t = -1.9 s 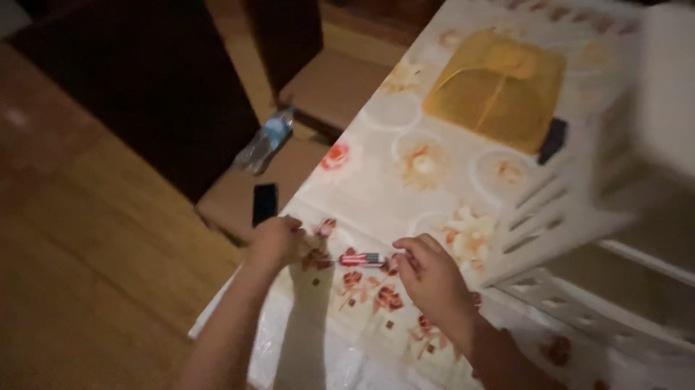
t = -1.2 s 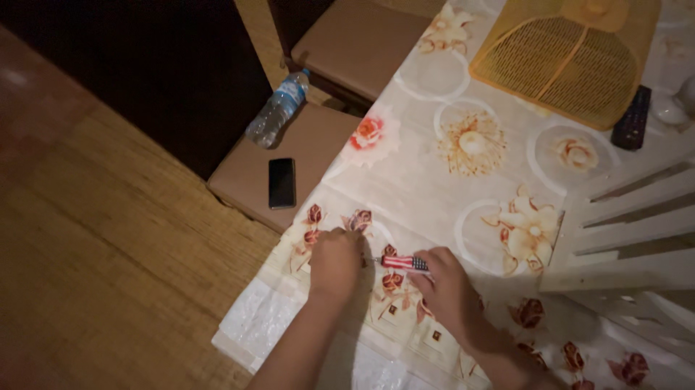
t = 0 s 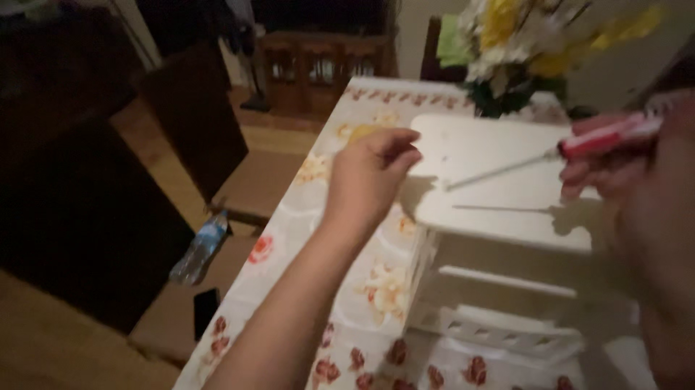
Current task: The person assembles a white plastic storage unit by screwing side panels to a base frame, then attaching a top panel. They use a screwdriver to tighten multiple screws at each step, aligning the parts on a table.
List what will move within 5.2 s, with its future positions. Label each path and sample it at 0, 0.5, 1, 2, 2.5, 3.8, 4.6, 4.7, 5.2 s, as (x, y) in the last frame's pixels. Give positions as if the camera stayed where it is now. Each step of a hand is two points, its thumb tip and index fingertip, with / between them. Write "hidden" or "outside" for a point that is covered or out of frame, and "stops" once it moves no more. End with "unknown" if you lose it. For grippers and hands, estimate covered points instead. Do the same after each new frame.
screwdriver with American flag handle: (576, 146) (574, 57) (541, 34) (526, 66) (522, 70) (517, 67) (472, 67) (479, 65) (479, 66)
left hand: (410, 158)/(407, 142) (445, 139)/(441, 119) (445, 138)/(442, 116) (437, 156)/(439, 125) (440, 157)/(438, 125) (442, 154)/(442, 130) (436, 156)/(439, 134) (435, 157)/(436, 134) (434, 150)/(435, 133)
right hand: (664, 113)/(598, 127) outside/(618, 7) outside (567, 3)/outside (562, 7)/(538, 2) (555, 4)/(534, 0) (483, 11)/outside (490, 9)/outside (480, 18)/outside

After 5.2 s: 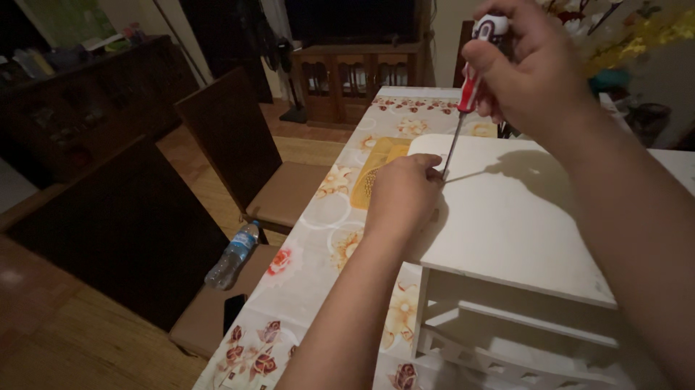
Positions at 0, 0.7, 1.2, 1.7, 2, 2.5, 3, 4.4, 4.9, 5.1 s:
screwdriver with American flag handle: (467, 101) (458, 100) (457, 100) (471, 105) (472, 110) (472, 106) (471, 111) (469, 114) (471, 113) (476, 116)
left hand: (437, 178)/(439, 160) (447, 169)/(445, 162) (445, 171)/(445, 170) (448, 178)/(446, 181) (448, 179)/(447, 178) (450, 180)/(448, 182) (449, 181)/(445, 182) (452, 182)/(444, 179) stops
right hand: (473, 50)/(473, 27) (451, 59)/(464, 27) (469, 66)/(471, 25) (454, 76)/(468, 49) (506, 69)/(485, 53) (477, 65)/(496, 61) (481, 59)/(495, 61) (497, 87)/(471, 52) (460, 48)/(515, 60) (467, 73)/(476, 31)

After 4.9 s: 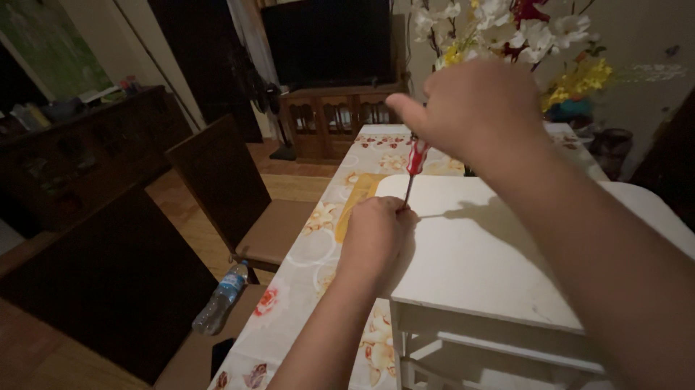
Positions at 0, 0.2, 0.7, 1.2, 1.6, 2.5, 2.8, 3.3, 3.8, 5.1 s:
screwdriver with American flag handle: (416, 161) (417, 165) (404, 172) (400, 181) (409, 174) (416, 158) (416, 159) (414, 158) (412, 164) (419, 160)
right hand: (399, 112)/(446, 118) (404, 133)/(410, 99) (385, 139)/(426, 136) (410, 173)/(385, 147) (391, 147)/(422, 139) (406, 135)/(417, 110) (409, 139)/(418, 112) (403, 132)/(427, 122) (416, 139)/(402, 112) (399, 110)/(433, 109)

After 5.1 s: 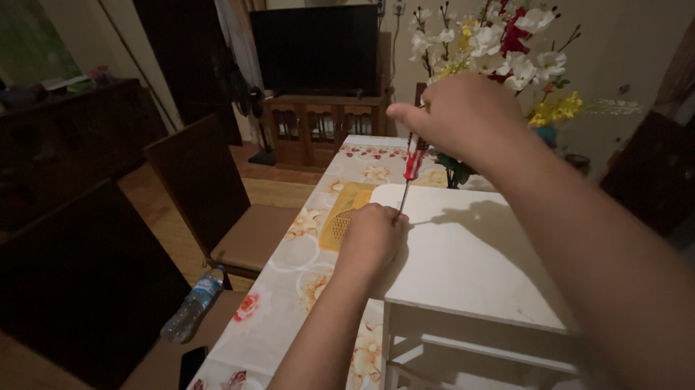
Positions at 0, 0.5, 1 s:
right hand: (396, 118)/(427, 120) (397, 125)/(432, 125) (420, 141)/(396, 121)

